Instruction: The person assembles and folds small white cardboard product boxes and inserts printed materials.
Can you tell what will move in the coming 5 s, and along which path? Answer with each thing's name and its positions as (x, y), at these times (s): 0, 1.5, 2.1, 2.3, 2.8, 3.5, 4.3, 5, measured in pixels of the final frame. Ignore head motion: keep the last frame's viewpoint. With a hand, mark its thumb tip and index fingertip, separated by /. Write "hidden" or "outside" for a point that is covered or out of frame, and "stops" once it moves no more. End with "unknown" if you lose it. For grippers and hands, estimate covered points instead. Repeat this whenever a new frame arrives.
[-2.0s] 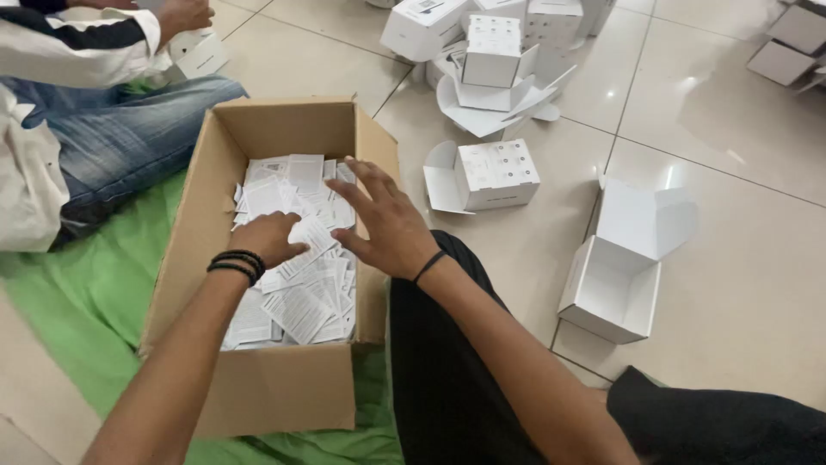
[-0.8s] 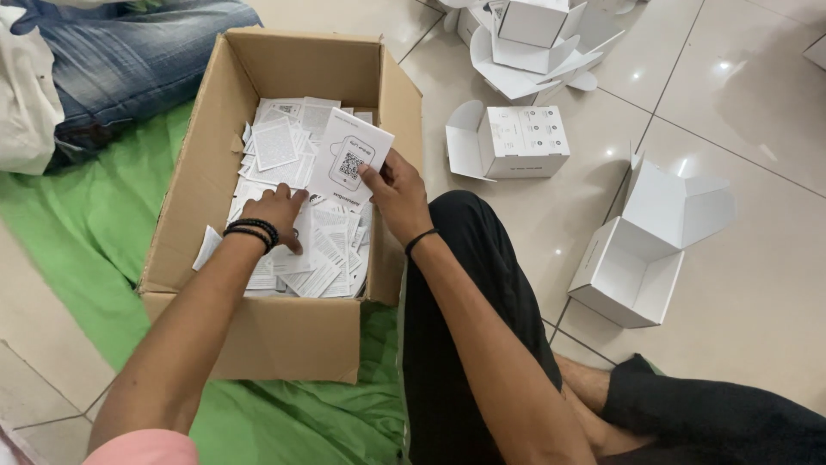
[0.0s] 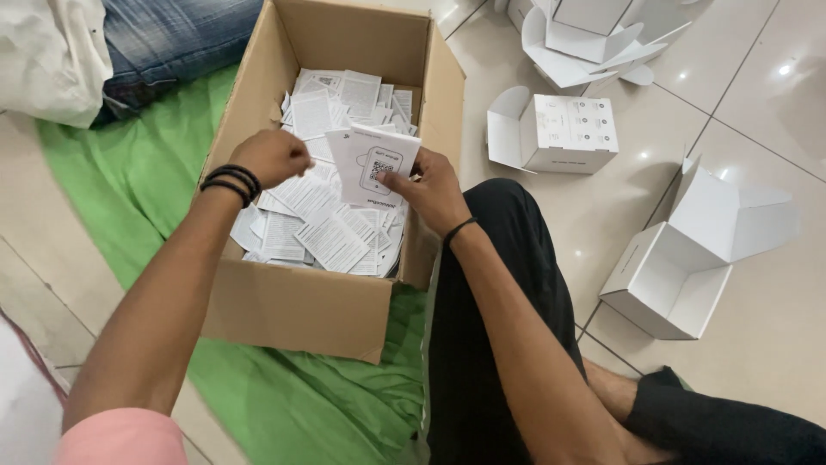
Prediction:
white product box: (671, 269) (671, 269) (671, 269) (671, 269) (671, 269) (650, 260) (642, 264) (642, 264)
stack of printed leaflets: (374, 167) (390, 155) (394, 153) (392, 154) (457, 160) (642, 267) (611, 271) (611, 271)
left hand: (311, 167)/(306, 167) (301, 196)/(294, 170) (313, 163)/(311, 134) (305, 141)/(299, 118) (423, 142)/(422, 127) (619, 244)/(630, 214) outside outside
right hand: (380, 178)/(383, 168) (391, 168)/(395, 161) (393, 166)/(398, 156) (393, 164)/(398, 156) (457, 163)/(464, 134) (647, 260)/(667, 254) outside outside

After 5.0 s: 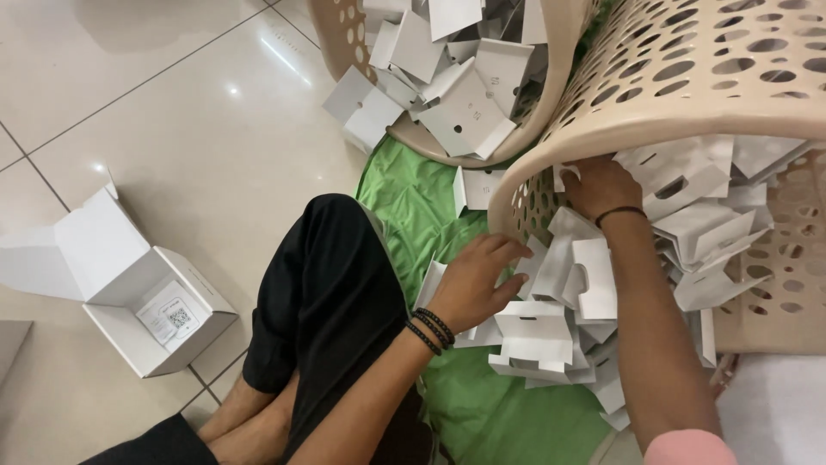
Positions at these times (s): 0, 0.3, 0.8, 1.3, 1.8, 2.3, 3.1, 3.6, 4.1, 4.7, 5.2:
white product box: (152, 304) (152, 304) (152, 304) (136, 315) (132, 314) (90, 340) stops
folded white cardboard tray insert: (568, 176) (568, 182) (353, 329) (115, 304) (129, 304) (108, 315) (101, 336) stops
white cardboard cover insert with hole: (363, 108) (363, 108) (363, 108) (363, 108) (363, 108) (363, 108) (363, 108) (363, 108) (367, 96) (147, 188) (59, 306)
left hand: (523, 279)/(527, 255) (474, 265)/(476, 240) (323, 296)/(327, 282) (90, 313)/(67, 311) (80, 316)/(73, 312) (95, 304)/(65, 285) (253, 239)/(249, 226) (223, 231)/(217, 214) (215, 242)/(207, 226) (180, 263)/(80, 207) (27, 319)/outside
right hand: (567, 176)/(572, 162) (586, 165)/(585, 162) (437, 231)/(411, 262) (210, 280)/(201, 275) (281, 243)/(273, 243) (287, 249)/(279, 247) (336, 151)/(332, 143) (308, 118)/(305, 95) (360, 165)/(372, 150) (160, 161)/(147, 152) (114, 273)/(135, 213)

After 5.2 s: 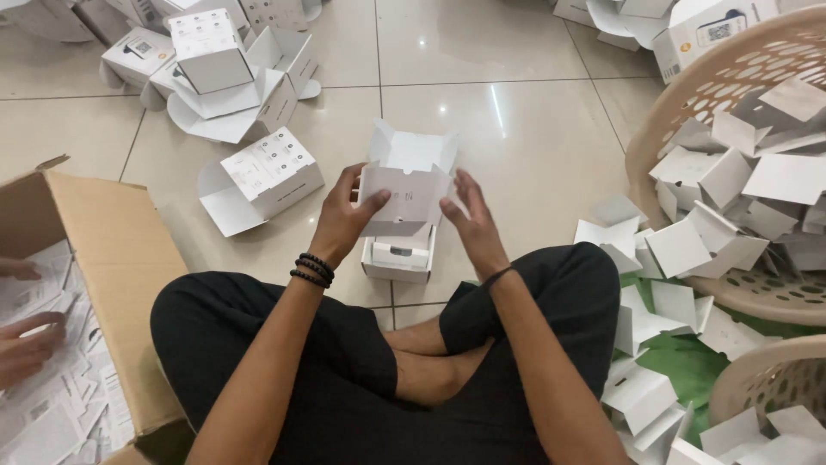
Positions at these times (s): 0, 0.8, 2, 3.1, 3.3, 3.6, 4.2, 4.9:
white cardboard cover insert with hole: (403, 196) (404, 231) (406, 224) (408, 234) (404, 234) (406, 238) (401, 238) (388, 226)
left hand: (387, 192)/(370, 166) (375, 197)/(375, 197) (410, 242)/(368, 197) (401, 257)/(371, 217) (402, 256)/(380, 203) (403, 261)/(400, 228) (389, 251)/(402, 236) (334, 158)/(343, 162)
right hand: (441, 198)/(461, 170) (413, 235)/(443, 194) (426, 240)/(439, 191) (443, 239)/(435, 212) (440, 246)/(427, 218) (433, 263)/(441, 220) (432, 272)/(436, 227) (429, 137)/(413, 157)

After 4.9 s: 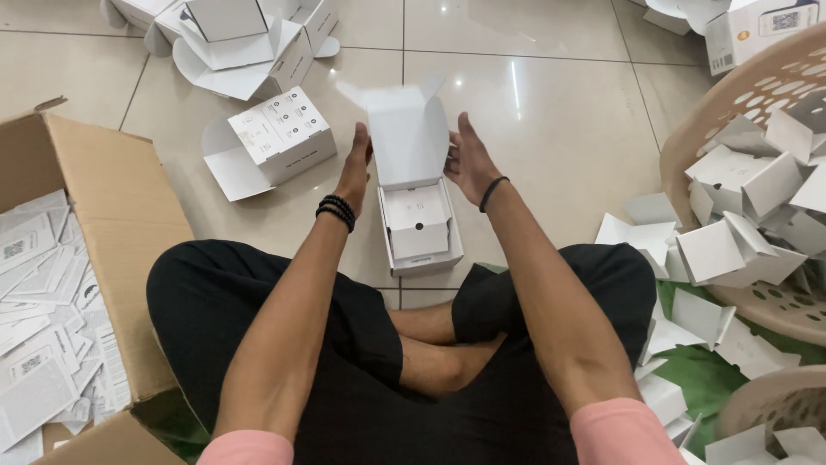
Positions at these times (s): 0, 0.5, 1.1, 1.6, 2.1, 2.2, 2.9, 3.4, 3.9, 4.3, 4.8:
white product box: (418, 217) (416, 204) (422, 214) (422, 201) (427, 215) (426, 215) (426, 216) (434, 207) (437, 186) (438, 176) hidden
left hand: (358, 130)/(365, 135) (332, 153)/(378, 153) (403, 183)/(398, 172) (404, 202)/(396, 192) (397, 178)/(388, 167) (399, 180)/(388, 168) (396, 186)/(389, 170) (407, 227)/(399, 178) (398, 227)/(379, 190) (379, 230)/(383, 165) (381, 233)/(390, 160)
right hand: (462, 116)/(440, 136) (515, 151)/(464, 147) (473, 177)/(465, 151) (441, 220)/(441, 188) (483, 182)/(479, 157) (481, 180)/(478, 155) (474, 196)/(477, 162) (448, 230)/(460, 186) (446, 226)/(434, 200) (428, 244)/(429, 217) (396, 124)/(395, 102)

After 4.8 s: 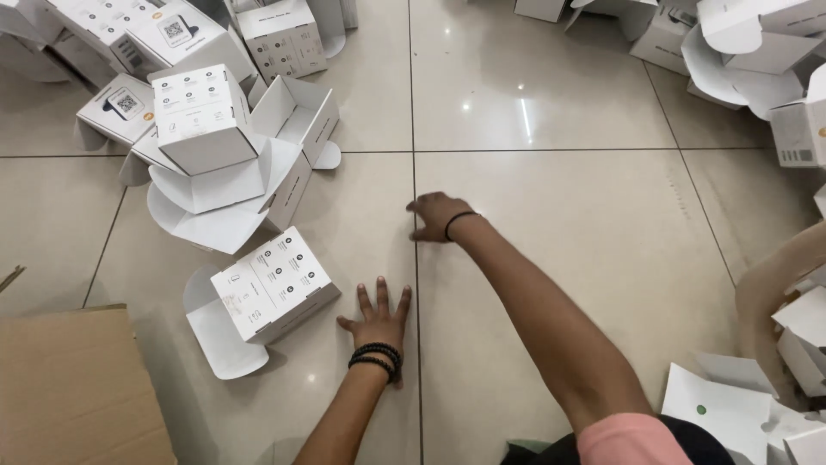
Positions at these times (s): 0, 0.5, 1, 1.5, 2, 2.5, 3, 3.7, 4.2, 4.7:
white product box: (800, 127) (800, 127) (800, 127) outside outside (705, 145) (547, 370) (504, 374) (468, 415) (465, 432)
left hand: (398, 391)/(407, 286) (397, 379)/(402, 285) (510, 297)/(501, 259) (576, 243)/(566, 215) (582, 264)/(572, 233) (557, 278)/(546, 253) (455, 322)/(419, 296) (497, 416)/(468, 359) (498, 421)/(464, 375) (487, 453)/(465, 407)
right hand: (413, 241)/(411, 208) (508, 327)/(504, 284) (565, 281)/(573, 248) (719, 132)/(757, 94) outside/(806, 101) (652, 198)/(657, 186) (605, 412)/(604, 399) (512, 371)/(500, 339) (488, 387)/(478, 352) (493, 421)/(486, 397)

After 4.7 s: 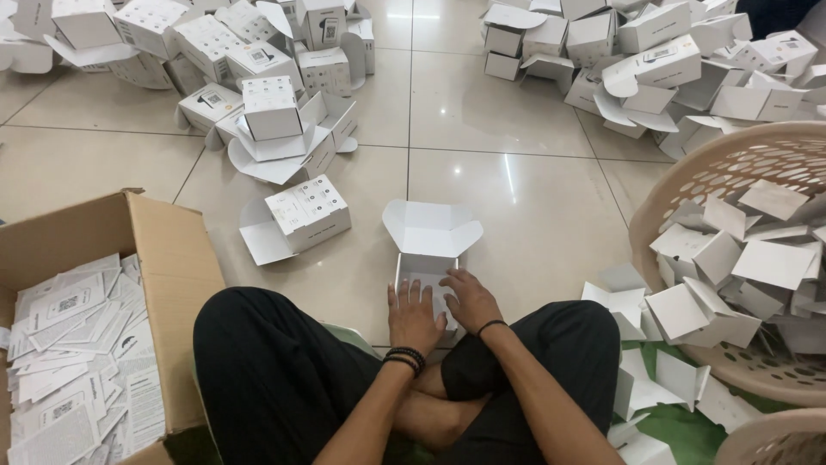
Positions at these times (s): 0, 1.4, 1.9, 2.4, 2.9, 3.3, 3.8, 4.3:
stack of printed leaflets: hidden hidden (129, 350) (164, 318) (151, 336) (169, 311) stops
single QR code leaflet: hidden hidden hidden hidden (115, 353) (102, 419) (102, 419) (142, 392)
left hand: (443, 314)/(429, 285) (88, 409)/(95, 385) (150, 371)/(144, 359) (66, 367)/(89, 351) (101, 357)/(119, 354) (71, 392)/(61, 379) (75, 417)/(74, 415) (103, 386)/(104, 350)
right hand: (448, 297)/(443, 283) (161, 368)/(146, 346) (163, 344)/(159, 305) (183, 321)/(183, 306) (170, 333)/(167, 309) (185, 316)/(179, 298) stops

